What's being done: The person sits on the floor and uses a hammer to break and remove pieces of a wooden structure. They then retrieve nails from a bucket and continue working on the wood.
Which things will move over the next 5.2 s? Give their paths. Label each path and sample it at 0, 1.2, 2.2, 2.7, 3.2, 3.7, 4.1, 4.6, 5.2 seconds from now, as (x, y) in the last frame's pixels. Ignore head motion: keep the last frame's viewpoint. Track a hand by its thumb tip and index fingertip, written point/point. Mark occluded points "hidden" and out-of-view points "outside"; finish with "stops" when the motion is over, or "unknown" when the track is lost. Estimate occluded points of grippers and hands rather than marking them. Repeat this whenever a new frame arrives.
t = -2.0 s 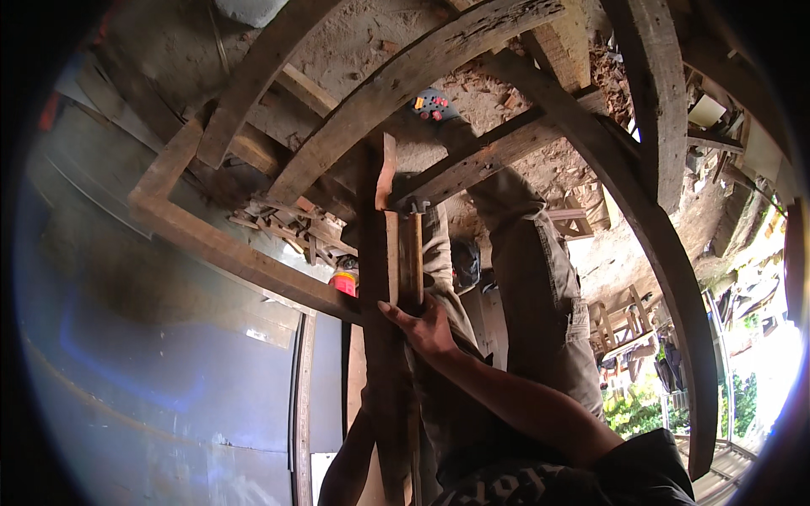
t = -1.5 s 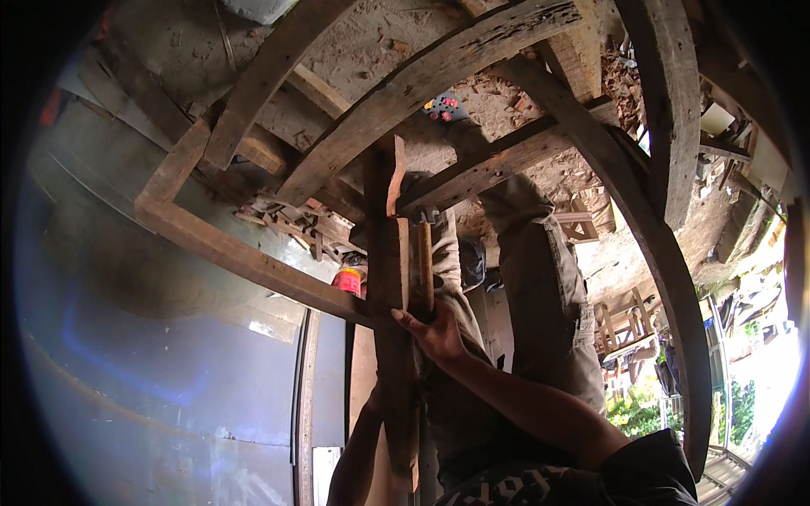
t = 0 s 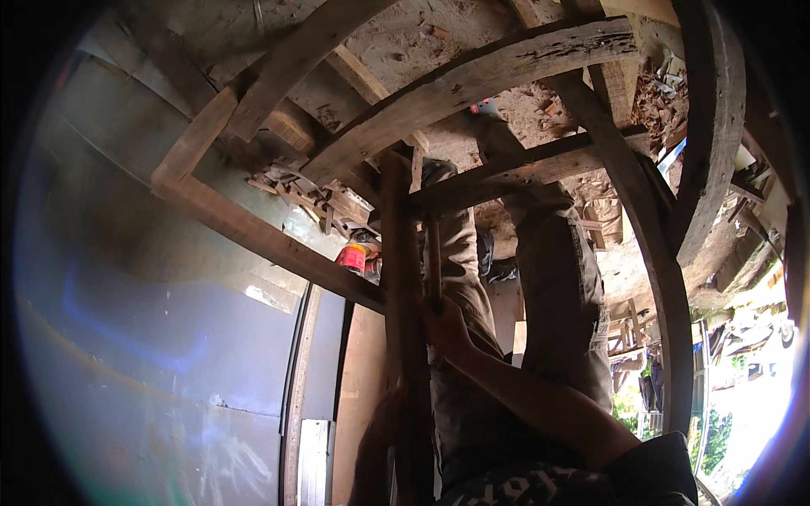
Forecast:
notched wooden plank: (406, 342) (411, 339) (408, 395) (341, 447) (320, 467) (316, 499) (326, 491) (349, 485) (366, 494)
wooden-handled hammer: (433, 259) (428, 247) (407, 425) outside outside outside outside outside outside
left hand: (398, 387)/(407, 380) (395, 352)/(404, 336) (421, 396)/(441, 383) (378, 382)/(375, 359) (359, 404)/(361, 374) (360, 463)/(347, 432) (367, 453)/(357, 406) (415, 435)/(421, 401) (381, 458)/(388, 423)
right hand: (417, 298)/(417, 306) (400, 297)/(427, 278) (400, 430)/(396, 416) outside outside outside outside outside outside

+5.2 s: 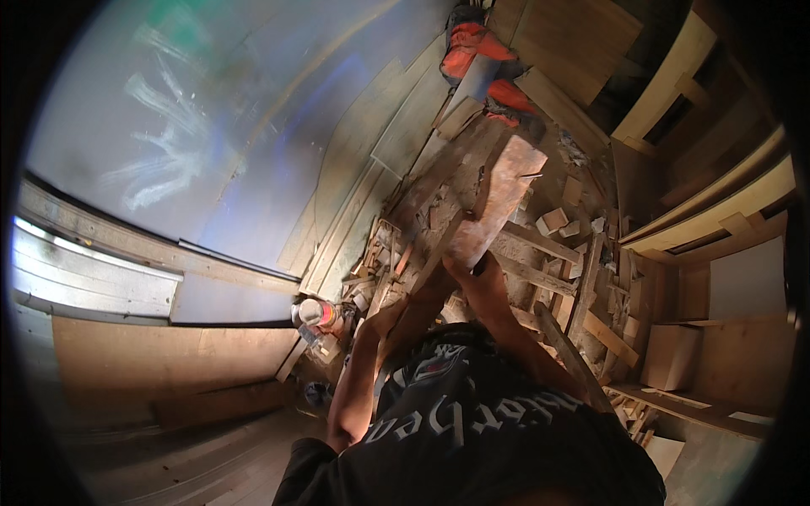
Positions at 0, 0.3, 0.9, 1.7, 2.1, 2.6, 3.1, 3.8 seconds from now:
notched wooden plank: (443, 272) (436, 282) (418, 282) (406, 334) (398, 366) (431, 375) (420, 385) (427, 373)
wooden-handled hammer: (478, 266) (478, 258) (451, 261) (484, 284) (487, 339) (499, 371) (513, 377) (497, 363)
left hand: (405, 303)/(407, 309) (418, 314)/(416, 314) (395, 322)/(395, 322) (407, 354)/(402, 361) (401, 386)/(399, 393) (432, 388)/(412, 380) (426, 388)/(410, 382) (435, 372)/(422, 372)
right hand: (447, 261)/(458, 260) (454, 265)/(463, 265) (421, 277)/(434, 269) (486, 296)/(487, 309) (492, 358)/(508, 364) (501, 385)/(511, 391) (509, 395)/(517, 406) (498, 378)/(504, 383)

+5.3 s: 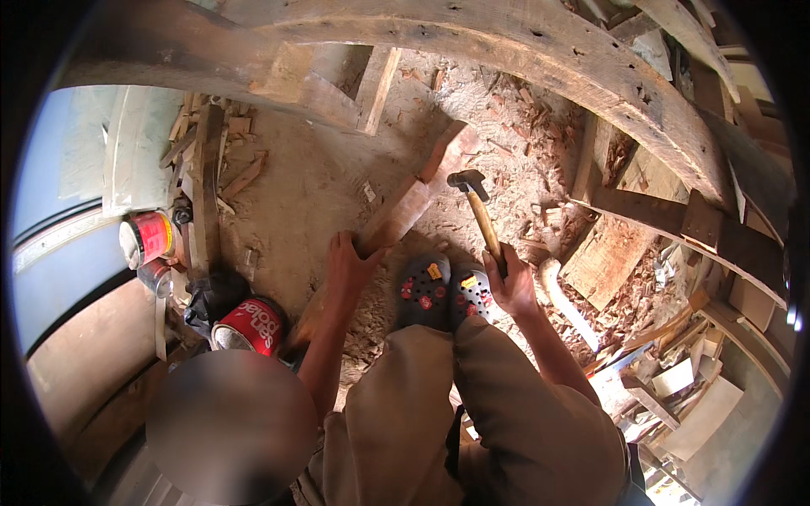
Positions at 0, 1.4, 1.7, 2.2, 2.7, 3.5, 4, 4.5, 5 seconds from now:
notched wooden plank: (367, 243) (380, 250) (381, 249) (401, 249) (398, 244) (373, 240) (387, 248) (397, 239) (403, 239)
wooden-handled hammer: (481, 215) (479, 197) (476, 198) (515, 236) (507, 242) (507, 242) (507, 242) (525, 234) (564, 192)
machete with wooden handle: (568, 307) (568, 307) (568, 307) (568, 307) (579, 315) (500, 252) (476, 224) stops
left hand: (384, 248)/(355, 235) (411, 240)/(381, 228) (409, 240)/(383, 230) (421, 253)/(397, 237) (414, 256)/(390, 241) (395, 244)/(368, 230) (407, 249)/(382, 233) (419, 235)/(398, 218) (425, 234)/(406, 218)
right hand: (488, 258)/(495, 247) (485, 245)/(494, 232) (486, 249)/(494, 234) (518, 275)/(526, 271) (544, 288)/(560, 276) (431, 227)/(442, 208) (500, 239)/(517, 231) (520, 238)/(527, 225) (575, 192)/(567, 174)

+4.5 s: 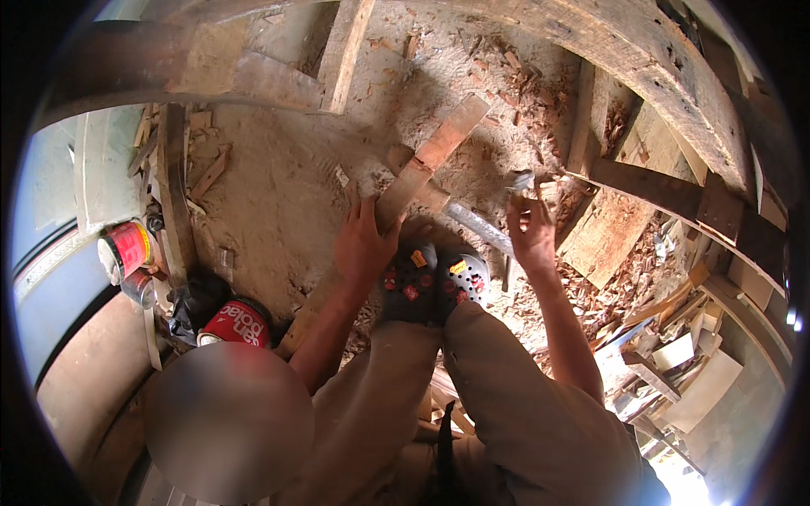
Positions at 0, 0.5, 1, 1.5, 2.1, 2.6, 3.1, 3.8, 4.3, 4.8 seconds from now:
notched wooden plank: (376, 225) (383, 224) (387, 219) stops
wooden-handled hammer: (518, 213) (563, 168) (481, 183) (490, 174) (473, 176) (507, 183) (475, 181) (495, 190) (474, 185) (491, 182)
left hand: (400, 219)/(376, 202) (407, 217)/(384, 201) (411, 213)/(390, 195) (410, 215)/(390, 196) (411, 210)/(390, 189) (413, 212)/(393, 192) (407, 210)/(386, 187) (412, 212)/(388, 193) stops
right hand: (512, 216)/(519, 201) (575, 167)/(564, 146) (479, 209)/(489, 179) (487, 202)/(498, 166) (477, 200)/(483, 180) (484, 200)/(494, 191) (477, 203)/(488, 192) (503, 212)/(498, 206) (483, 202)/(486, 210) (490, 212)/(494, 211)

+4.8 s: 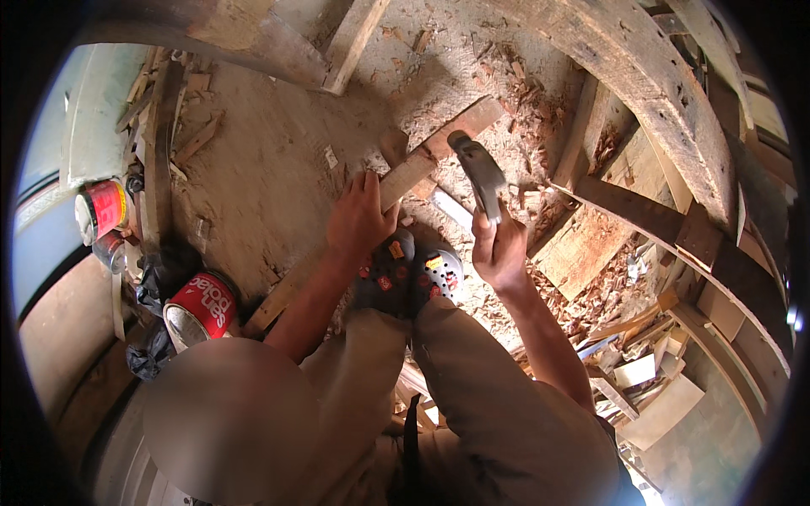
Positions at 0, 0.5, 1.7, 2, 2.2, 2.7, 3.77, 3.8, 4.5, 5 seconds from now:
wooden-handled hammer: (483, 183) (459, 181) (458, 184) (458, 184) (482, 175) (464, 178) (454, 190) (454, 188) (472, 170) (451, 182)
right hand: (476, 212)/(479, 213) (468, 206)/(476, 213) (459, 203)/(471, 207) (459, 204)/(470, 211) (472, 203)/(477, 202) (465, 201)/(476, 204) (456, 208)/(471, 210) (452, 207)/(470, 210) (465, 195)/(479, 197) (454, 202)/(471, 208)

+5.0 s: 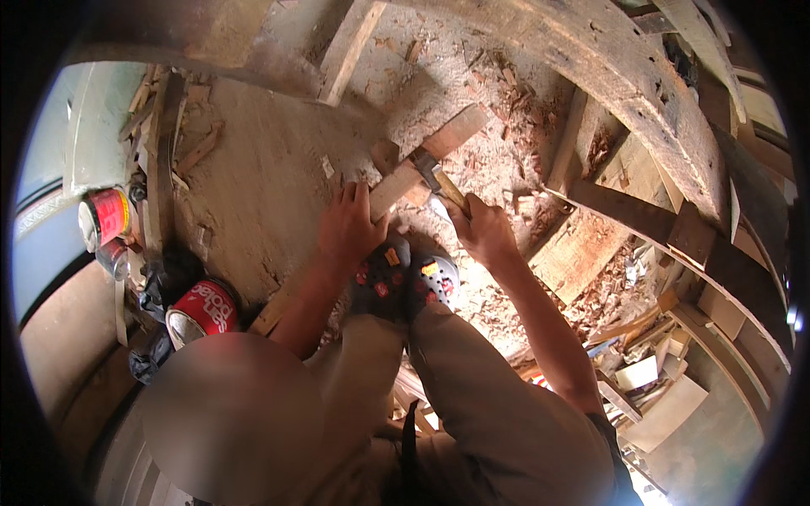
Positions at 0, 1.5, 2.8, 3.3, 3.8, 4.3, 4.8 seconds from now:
notched wooden plank: (362, 213) (348, 232) (269, 306) (269, 306) (269, 306) hidden hidden
wooden-handled hammer: (444, 185) (479, 190) (476, 215) stops
red bucket of nails: (202, 318) (202, 318) (202, 318) (205, 303) (159, 356) hidden outside
left hand: (383, 208)/(364, 183) (383, 214)/(367, 186) (200, 304)/(205, 300) (218, 289)/(214, 284) (179, 320)/(168, 308) unknown
right hand: (446, 204)/(464, 209) (478, 214)/(490, 204) (659, 279)/(658, 235) (545, 356)/(564, 284) (475, 428)/(483, 366) (544, 353)/(353, 133) (616, 400)/(559, 471)

